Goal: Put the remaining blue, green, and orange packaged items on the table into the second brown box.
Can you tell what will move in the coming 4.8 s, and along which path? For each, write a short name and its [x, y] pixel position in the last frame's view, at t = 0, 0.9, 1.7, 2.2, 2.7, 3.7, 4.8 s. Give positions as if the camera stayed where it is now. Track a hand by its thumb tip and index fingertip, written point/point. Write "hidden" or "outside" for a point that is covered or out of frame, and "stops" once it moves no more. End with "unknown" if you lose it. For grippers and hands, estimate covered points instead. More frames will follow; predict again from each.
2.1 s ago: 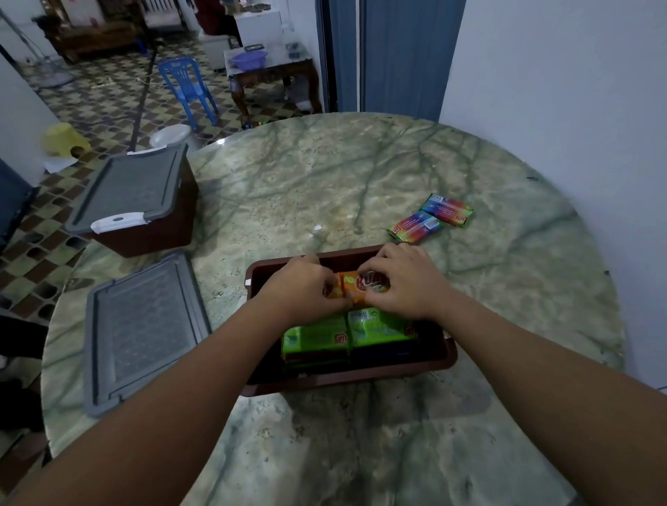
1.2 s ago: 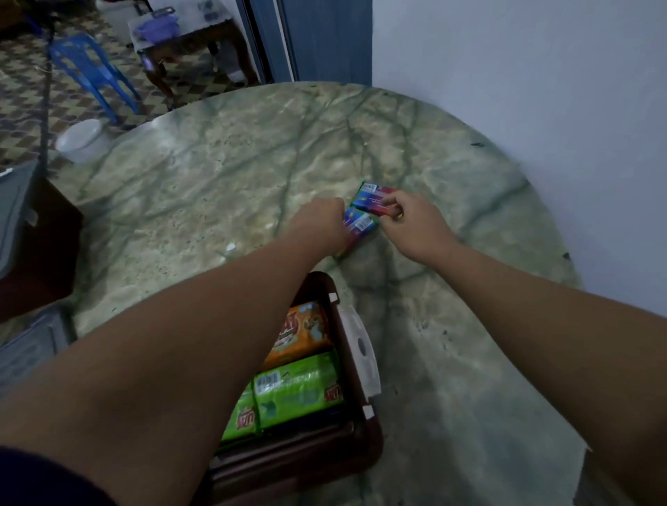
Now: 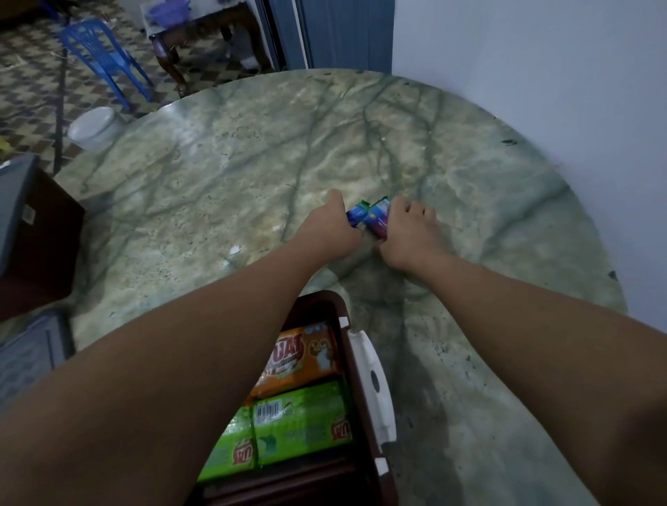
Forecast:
rainbow-colored packet: [355, 216] [254, 220] [214, 405] [223, 444] [222, 448] outside outside
rainbow-colored packet: [379, 217] [312, 216] [255, 391] [274, 440] [256, 470] outside outside
brown box of packets: [292, 407] [292, 407] [292, 407] [292, 407] [292, 407] [265, 379] [263, 444]
left hand: [354, 228]/[340, 214] [275, 239]/[246, 211] [242, 439]/[218, 345] [234, 472]/[236, 401] [236, 477]/[235, 416] [129, 369]/[111, 349] [137, 372]/[137, 340]
right hand: [379, 242]/[397, 207] [293, 247]/[341, 181] [268, 428]/[270, 319] [297, 460]/[257, 375] [253, 472]/[257, 374] [336, 351]/[329, 337] [333, 497]/[339, 469]

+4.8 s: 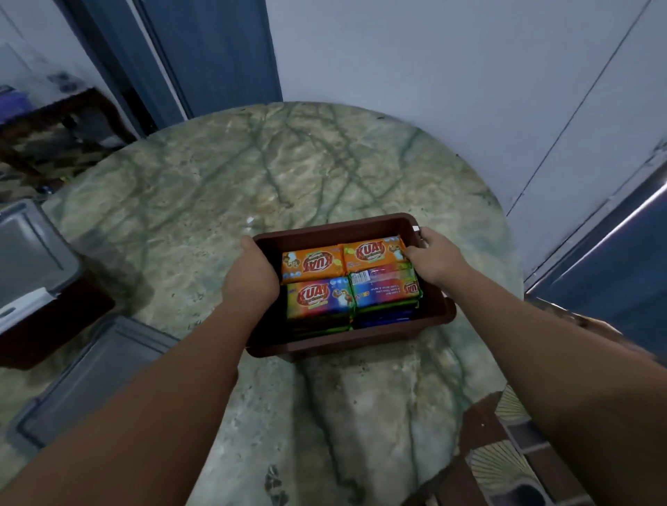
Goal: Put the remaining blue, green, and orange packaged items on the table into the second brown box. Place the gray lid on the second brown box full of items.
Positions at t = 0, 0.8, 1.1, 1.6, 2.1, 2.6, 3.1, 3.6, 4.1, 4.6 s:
brown box of packets: [349, 287] [336, 329] [333, 351] [319, 370] [295, 387] [292, 400] stops
gray plastic lid: [94, 381] [94, 381] [94, 381] [94, 381] [94, 381] [94, 381] [105, 416] [106, 415] [90, 407] [146, 345]
left hand: [261, 262]/[249, 249] [258, 277]/[248, 258] [258, 289]/[249, 260] [245, 302]/[242, 277] [228, 268]/[226, 268] [121, 291]/[119, 294] [115, 379]/[111, 328] [108, 341]/[87, 331] [91, 317]/[97, 332] [127, 289]/[141, 295]
right hand: [407, 246]/[402, 242] [418, 301]/[416, 293] [421, 328]/[420, 316] [411, 353]/[414, 339] [357, 324]/[397, 304] [150, 298]/[164, 286] [166, 388]/[196, 369] [165, 410]/[220, 383] [143, 400]/[182, 343] [213, 321]/[234, 302]

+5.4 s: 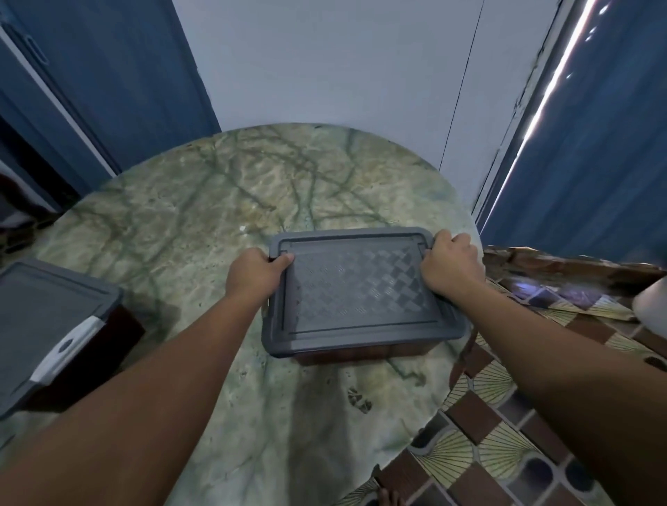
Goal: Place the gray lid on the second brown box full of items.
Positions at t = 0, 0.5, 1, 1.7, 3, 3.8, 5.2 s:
brown box of packets: [363, 318] [363, 318] [363, 318] [364, 321] [364, 320] [328, 292] [282, 225]
gray plastic lid: [362, 289] [361, 292] [362, 294] [363, 294] [363, 296] [326, 282] [278, 210]
left hand: [289, 252]/[272, 274] [293, 265]/[283, 293] [292, 280]/[277, 294] [280, 289]/[276, 291] [285, 278]/[269, 267] [270, 258]/[256, 264] [248, 225]/[246, 236]
right hand: [430, 254]/[441, 246] [428, 247]/[434, 250] [426, 248]/[433, 274] [430, 255]/[443, 282] [429, 258]/[434, 272] [388, 250]/[417, 242] [339, 216]/[344, 224]

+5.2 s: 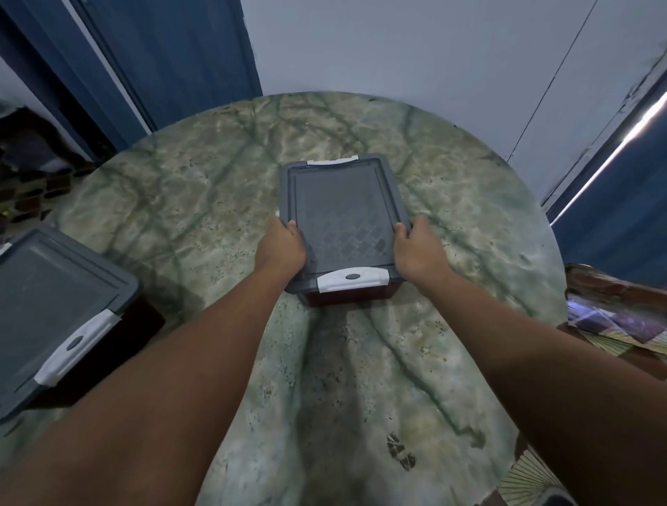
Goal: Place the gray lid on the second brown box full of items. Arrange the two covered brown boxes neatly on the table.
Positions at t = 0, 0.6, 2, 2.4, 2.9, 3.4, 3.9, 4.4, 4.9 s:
brown box of packets: [342, 240] [351, 195] [361, 193] stops
gray plastic lid: [340, 220] [350, 177] stops
brown box with latched gray lid: [63, 318] [63, 318] [44, 317] [55, 313] [91, 296] [191, 273] [205, 258] [211, 224] [218, 201]
left hand: [290, 219]/[285, 230] [302, 175]/[297, 184] outside outside [0, 336]/[11, 336] [110, 290]/[118, 299] [125, 270]/[131, 281] [142, 228]/[144, 240] [152, 202]/[154, 215]
right hand: [400, 221]/[404, 231] [401, 180]/[406, 190] [95, 270]/[105, 257] [117, 280]/[123, 268] [134, 288]/[159, 271] [225, 285]/[242, 280] [244, 267]/[259, 267] [252, 231]/[263, 233] [254, 210]/[263, 211]

